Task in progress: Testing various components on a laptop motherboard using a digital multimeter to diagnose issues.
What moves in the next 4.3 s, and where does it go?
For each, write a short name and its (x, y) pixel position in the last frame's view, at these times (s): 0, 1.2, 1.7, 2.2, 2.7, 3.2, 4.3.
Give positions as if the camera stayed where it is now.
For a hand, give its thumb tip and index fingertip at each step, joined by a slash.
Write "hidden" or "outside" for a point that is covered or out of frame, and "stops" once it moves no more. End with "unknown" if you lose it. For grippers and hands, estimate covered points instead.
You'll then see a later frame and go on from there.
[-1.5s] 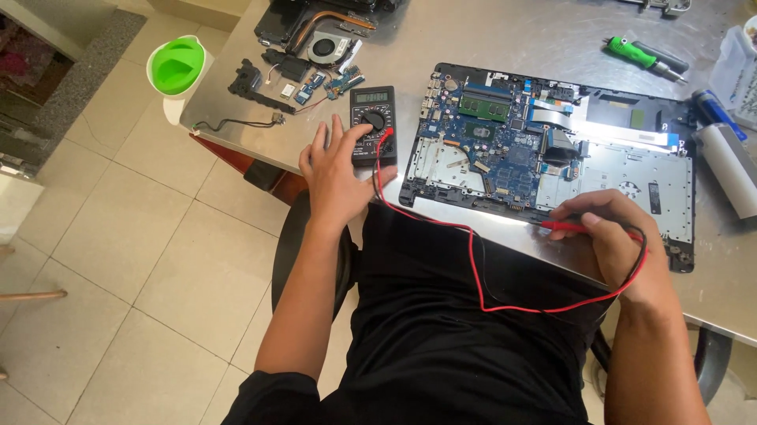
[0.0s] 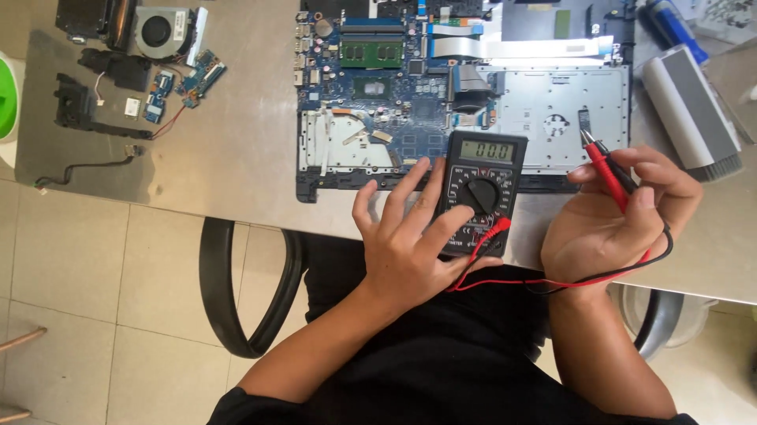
black digital multimeter: (481, 195) (555, 84) (555, 90) (553, 103) (553, 94) (558, 90) (555, 100)
red test probe: (608, 177) hidden (584, 120) (581, 122) (588, 119) (595, 116) hidden
black test probe: (617, 172) hidden (593, 117) (589, 119) hidden hidden hidden
left hand: (507, 255)/(468, 212) (509, 163)/(539, 34) (523, 162)/(536, 55) (519, 169)/(524, 69) stops
right hand: (644, 192)/(642, 173) (548, 103)/(561, 92) (553, 99)/(554, 95) (548, 106)/(568, 105) (540, 92)/(576, 107) (557, 103)/(558, 84) (567, 101)/(552, 107)

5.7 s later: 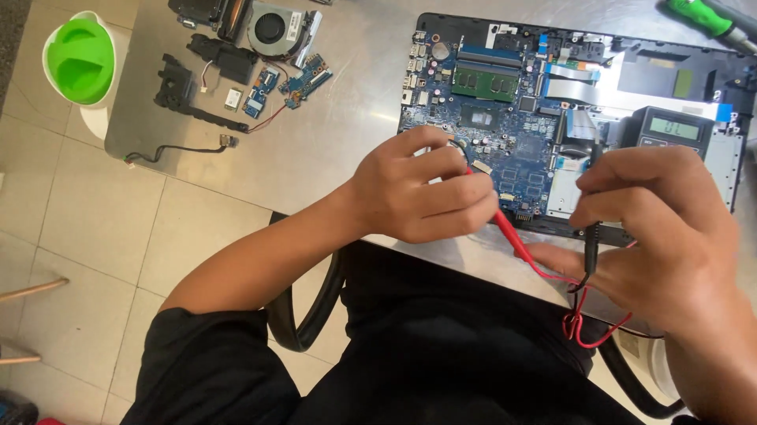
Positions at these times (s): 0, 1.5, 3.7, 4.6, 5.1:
black digital multimeter: (665, 159) (665, 159) (665, 159) (745, 159) (735, 147)
red test probe: (499, 220) hidden hidden (408, 98) (427, 118)
black test probe: (593, 213) (498, 149) hidden (414, 74) (435, 105)
left hand: (487, 184)/(491, 199) (492, 139)/(517, 103) unknown
right hand: (529, 258)/(578, 216) (492, 182)/(492, 158) (687, 235)/(716, 214) (697, 175)/outside (677, 175)/outside

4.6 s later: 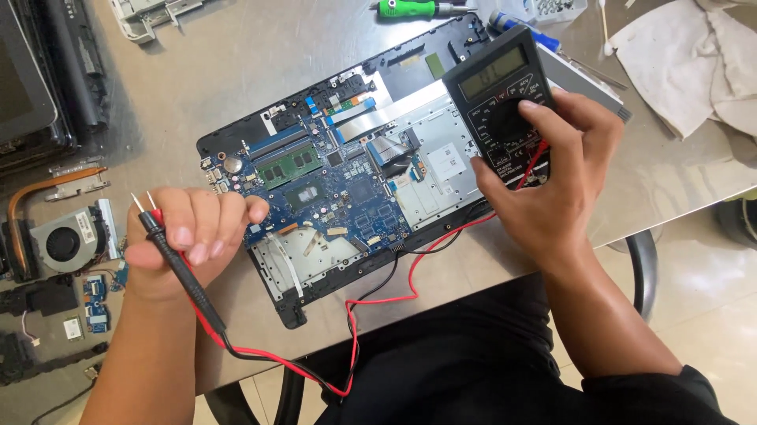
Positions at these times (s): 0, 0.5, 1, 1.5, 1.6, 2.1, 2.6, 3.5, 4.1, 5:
black digital multimeter: (506, 116) (496, 107) (475, 127) (472, 134) (471, 132) stops
red test probe: (189, 289) (225, 285) (237, 284) (238, 283) (239, 283) (238, 281) (237, 286) (292, 307) (322, 258) (276, 218)
black test probe: (180, 267) (224, 269) (236, 266) (238, 267) (238, 267) (239, 264) (234, 266) (286, 297) (310, 247) (365, 175)
left hand: (139, 255)/(184, 250) (195, 267)/(221, 251) (208, 262)/(232, 249) (208, 261)/(234, 248) (208, 261)/(233, 249) (208, 256)/(233, 246) (204, 264)/(230, 251) (280, 318)/(284, 288) (333, 252)/(310, 215) (286, 211)/(277, 219)
right hand: (485, 148)/(526, 105) (476, 152)/(516, 93) (477, 153)/(479, 117) (516, 126)/(468, 124) (512, 131)/(468, 125) (506, 126)/(474, 137) (507, 127)/(469, 130) (342, 313)/(327, 317) (337, 283)/(333, 267) (341, 173)/(353, 168)

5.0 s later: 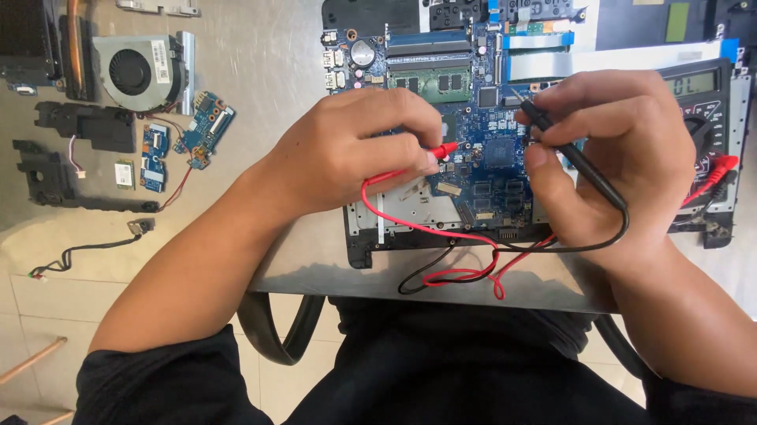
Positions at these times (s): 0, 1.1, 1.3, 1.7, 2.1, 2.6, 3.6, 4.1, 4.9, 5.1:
red test probe: (420, 159) (436, 103) (434, 99) (425, 106) (428, 99) (432, 99) (443, 126) stops
black test probe: (572, 156) (541, 166) (539, 155) (528, 170) (525, 161) (534, 155) (534, 173) (526, 178) (523, 184) (527, 185)
left hand: (433, 155)/(423, 163) (460, 119)/(458, 79) (462, 117)/(455, 76) (454, 117)/(453, 82) (454, 110)/(452, 73) (460, 114)/(453, 71) (465, 148)/(467, 111) (465, 147)/(466, 118) (464, 152)/(471, 124) (465, 150)/(474, 124)
right hand: (539, 139)/(555, 138) (524, 160)/(525, 153) (525, 151)/(525, 144) (517, 172)/(513, 162) (518, 169)/(509, 158) (526, 155)/(518, 152) (525, 176)/(523, 174) (521, 183)/(512, 181) (513, 184)/(519, 185) (517, 182)/(527, 186)

